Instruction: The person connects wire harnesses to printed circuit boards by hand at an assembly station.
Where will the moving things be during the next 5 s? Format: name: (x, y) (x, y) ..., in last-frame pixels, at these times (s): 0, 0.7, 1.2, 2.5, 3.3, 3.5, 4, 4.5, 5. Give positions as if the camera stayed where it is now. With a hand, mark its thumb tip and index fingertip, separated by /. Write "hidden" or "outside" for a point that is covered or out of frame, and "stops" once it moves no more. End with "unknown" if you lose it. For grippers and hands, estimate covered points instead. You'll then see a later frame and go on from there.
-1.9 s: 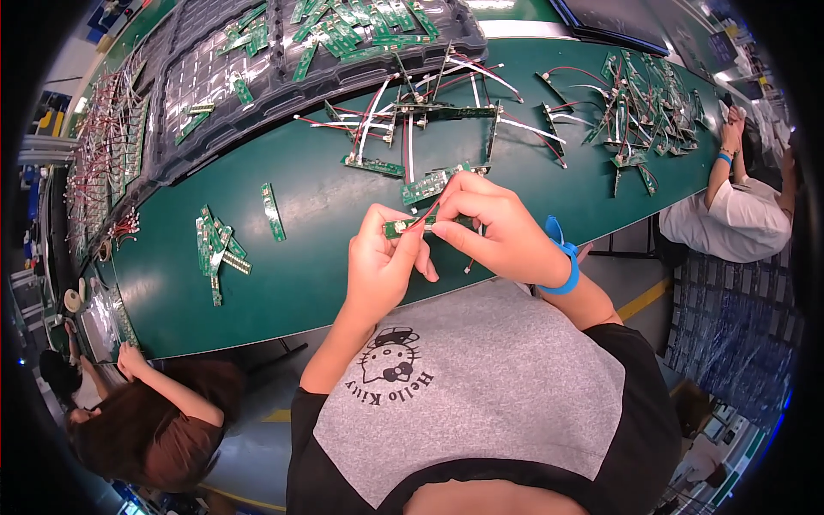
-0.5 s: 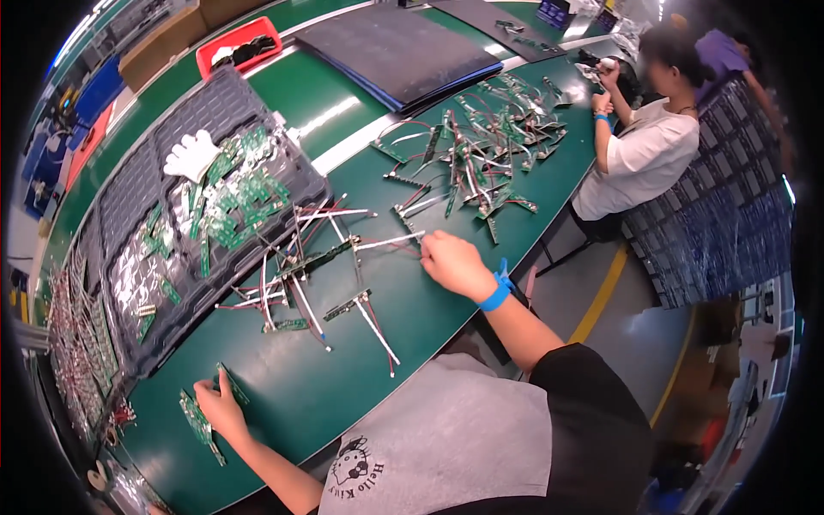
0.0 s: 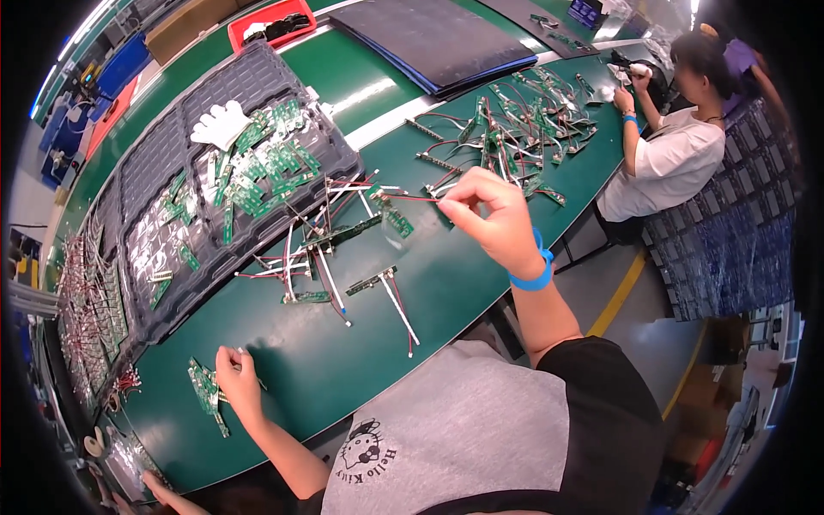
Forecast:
narrow green circuit board: (254, 376) (338, 351) (351, 335) (321, 358) (337, 364) (349, 355) (335, 347) (342, 342) (344, 344)
green circuit board with red wire and ribbon cable: (393, 215) (375, 329) hidden (383, 357) (390, 345) (391, 331) (395, 345) (408, 351) (410, 352)
left hand: (242, 352)/(237, 364) (346, 336)/(332, 305) (363, 340)/(345, 301) (328, 348)/(320, 314) (340, 349)/(335, 320) (353, 353)/(337, 324) (334, 350)/(332, 335) (333, 344)/(340, 330) (342, 344)/(343, 332)
right hand: (446, 211)/(449, 208) (375, 320)/(367, 327) (364, 325)/(362, 328) (390, 303)/(406, 310) (376, 313)/(367, 309) (378, 313)/(374, 314) (376, 332)/(378, 339) (377, 339)/(382, 349) (380, 340)/(384, 351)

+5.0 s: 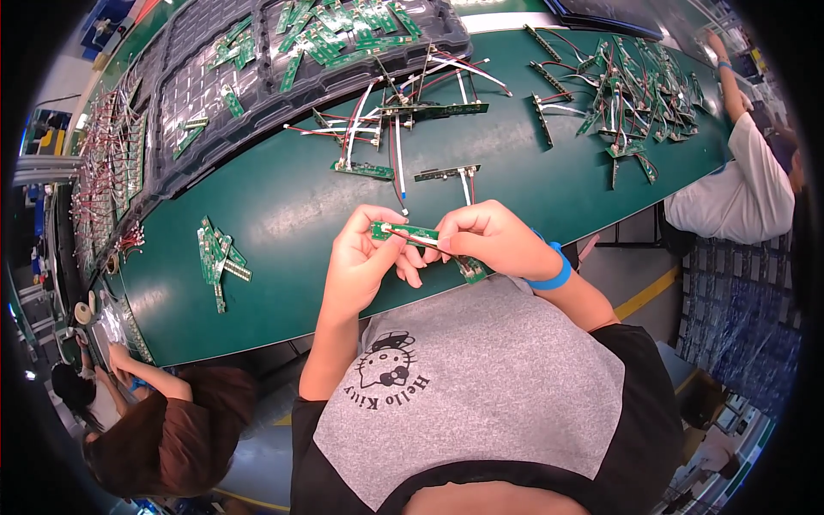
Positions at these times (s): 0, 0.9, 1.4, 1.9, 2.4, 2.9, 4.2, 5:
narrow green circuit board: (406, 234) (402, 236) (403, 237) (400, 243) (555, 105) hidden hidden hidden
green circuit board with red wire and ribbon cable: (470, 268) (468, 265) (467, 265) (465, 269) (587, 159) hidden hidden hidden
narrow green circuit board: hidden hidden hidden hidden (208, 254) (209, 245) (396, 232) (391, 215)
green circuit board with red wire and ribbon cable: (447, 173) (447, 173) (447, 173) (447, 173) (447, 173) (447, 173) (446, 251) (417, 229)
left hand: (396, 234)/(400, 221) (385, 235)/(397, 223) (386, 237)/(397, 224) (400, 240)/(393, 232) (298, 224)/(289, 208) (211, 251)/(200, 257) (408, 242)/(388, 228) (395, 221)/(395, 193)
right hand: (443, 243)/(442, 257) (438, 237)/(440, 255) (439, 242)/(441, 255) (430, 245)/(434, 259) (575, 119)/(570, 128) (493, 222)/(467, 213) (449, 184)/(433, 187) (426, 210)/(415, 211)

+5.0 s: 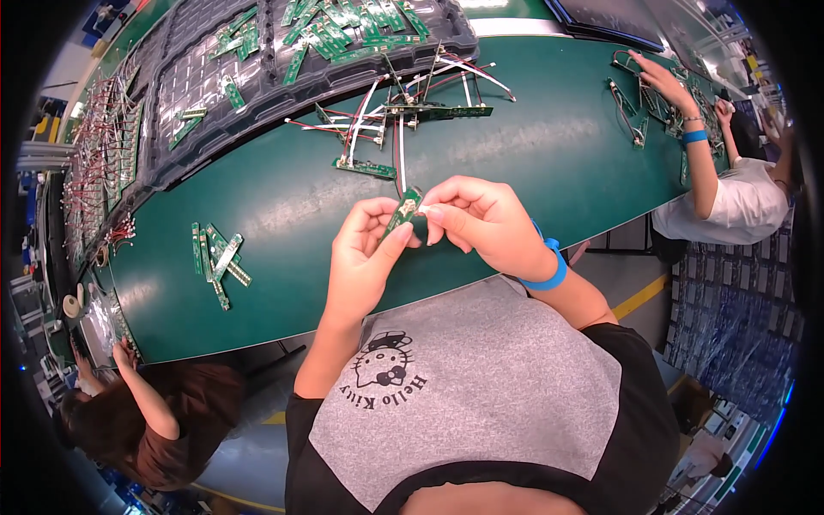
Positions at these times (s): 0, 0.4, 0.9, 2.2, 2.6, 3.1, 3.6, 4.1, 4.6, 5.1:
narrow green circuit board: (402, 216) (412, 219) (407, 213) (405, 234) (364, 235) (377, 244) (379, 248) (385, 236) (392, 230) (402, 223)
green circuit board with red wire and ribbon cable: (422, 232) hidden hidden (464, 238) (433, 207) (429, 194) (434, 194) (471, 241) (454, 249) (460, 245)
left hand: (400, 222)/(400, 194) (411, 234)/(410, 199) (408, 243)/(412, 202) (420, 221)/(419, 223) (381, 223)/(372, 202) (376, 238)/(368, 209) (376, 236)/(368, 211) (381, 236)/(368, 210) (388, 232)/(380, 214) (387, 229)/(386, 217)
right hand: (434, 212)/(422, 213) (430, 215)/(424, 216) (428, 213)/(439, 217) (436, 210)/(442, 218) (502, 228)/(488, 206) (456, 204)/(442, 157) (457, 235)/(435, 236) (456, 207)/(441, 212) (431, 226)/(430, 230) (435, 222)/(435, 226)

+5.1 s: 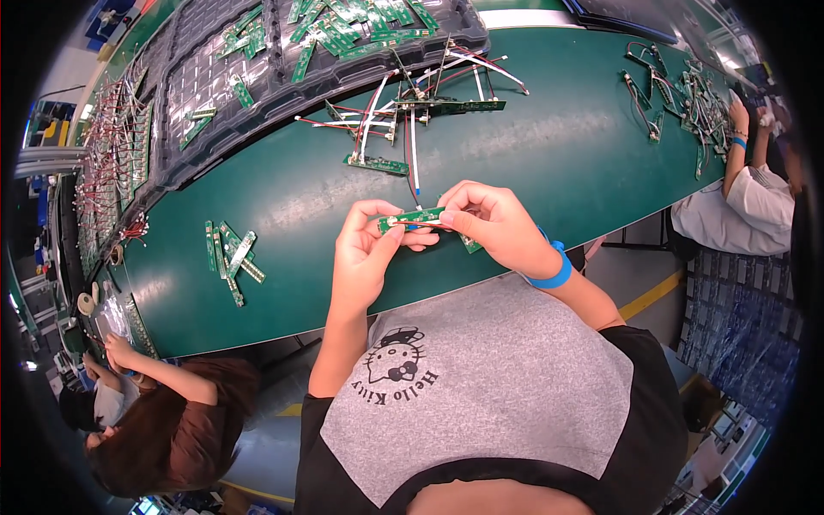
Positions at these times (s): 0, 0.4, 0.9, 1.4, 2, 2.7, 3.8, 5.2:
narrow green circuit board: (411, 220) (412, 221) (413, 223) (413, 224) (409, 227) (608, 102) hidden hidden
green circuit board with red wire and ribbon cable: (471, 241) (472, 242) (471, 244) (472, 244) (470, 246) (629, 152) hidden hidden
narrow green circuit board: (211, 246) (211, 246) (211, 246) (211, 246) (211, 246) (211, 246) (213, 252) (427, 205)
green circuit board with red wire and ribbon cable: hidden hidden hidden hidden hidden hidden (517, 82) (451, 206)
left hand: (398, 225)/(397, 212) (401, 226)/(399, 213) (401, 228)/(399, 215) (402, 232)/(400, 215) (407, 231)/(401, 218) (288, 224)/(259, 202) (218, 253)/(215, 262) (419, 238)/(423, 188)
right hand: (446, 217)/(447, 221) (445, 215)/(446, 219) (445, 216)/(446, 220) (442, 217)/(445, 219) (439, 222)/(440, 223) (629, 122)/(630, 115) (609, 94)/(597, 96) (450, 199)/(447, 198)

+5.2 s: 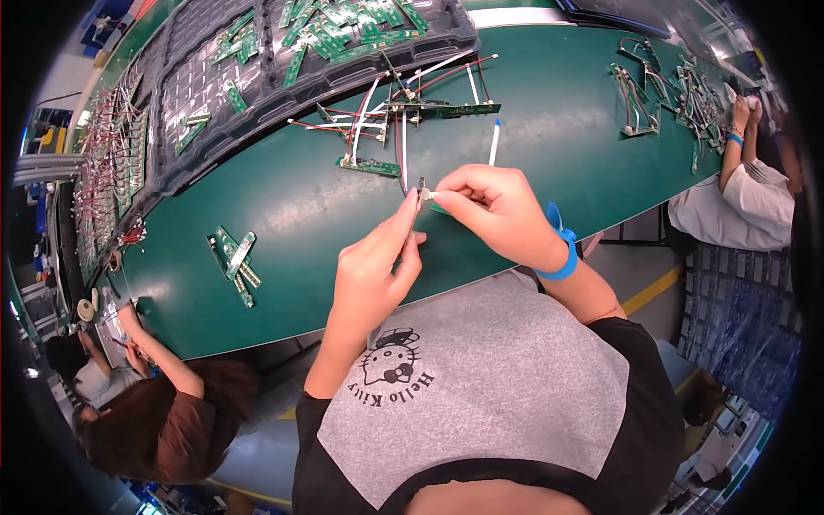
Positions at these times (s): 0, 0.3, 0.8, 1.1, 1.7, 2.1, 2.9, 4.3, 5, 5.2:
narrow green circuit board: (418, 206) (423, 206) (418, 206) (418, 210) (405, 224) (414, 240) (406, 221) (407, 234) hidden hidden
green circuit board with red wire and ribbon cable: (442, 206) (442, 212) (451, 217) (456, 219) (465, 224) (450, 206) (466, 257) (468, 266) hidden hidden
left hand: (411, 239)/(413, 189) (416, 244)/(424, 196) (418, 231)/(421, 195) (416, 224)/(414, 217) (407, 220)/(401, 204) (422, 239)/(408, 190) (394, 225)/(389, 206) (411, 230)/(394, 217) (216, 251)/(210, 248) (240, 256)/(230, 252)
right hand: (440, 199)/(437, 198) (440, 203)/(445, 212) (432, 201)/(436, 213) (429, 213)/(437, 223) (498, 217)/(506, 223) (468, 200)/(461, 204) (440, 225)/(439, 232) (427, 236)/(431, 242) (560, 82)/(563, 77) (479, 93)/(493, 95)

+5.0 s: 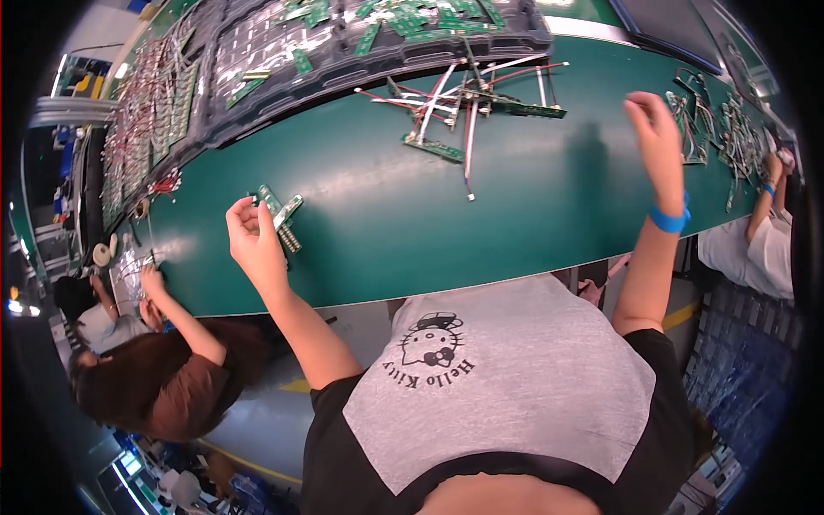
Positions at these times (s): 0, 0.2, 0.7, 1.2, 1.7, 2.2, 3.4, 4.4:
narrow green circuit board: (287, 211) (287, 211) (286, 199) (402, 174) (489, 198) (493, 197) (504, 196) (491, 219)
green circuit board with red wire and ribbon cable: (533, 111) (533, 111) (585, 150) (583, 196) (572, 185) (559, 173) hidden (544, 206)
left hand: (260, 203)/(253, 200) (282, 213)/(272, 208) (277, 208)/(263, 213) (374, 192)/(355, 191) (482, 215)/(479, 179) (483, 212)/(480, 168) (491, 210)/(496, 187) (483, 217)/(488, 208)
right hand: (628, 103)/(630, 98) (550, 97)/(561, 102) (607, 141)/(605, 146) (579, 150)/(553, 148) (526, 185)/(512, 176) (512, 192)/(507, 189) (507, 195)/(511, 205) (556, 184)/(553, 178)

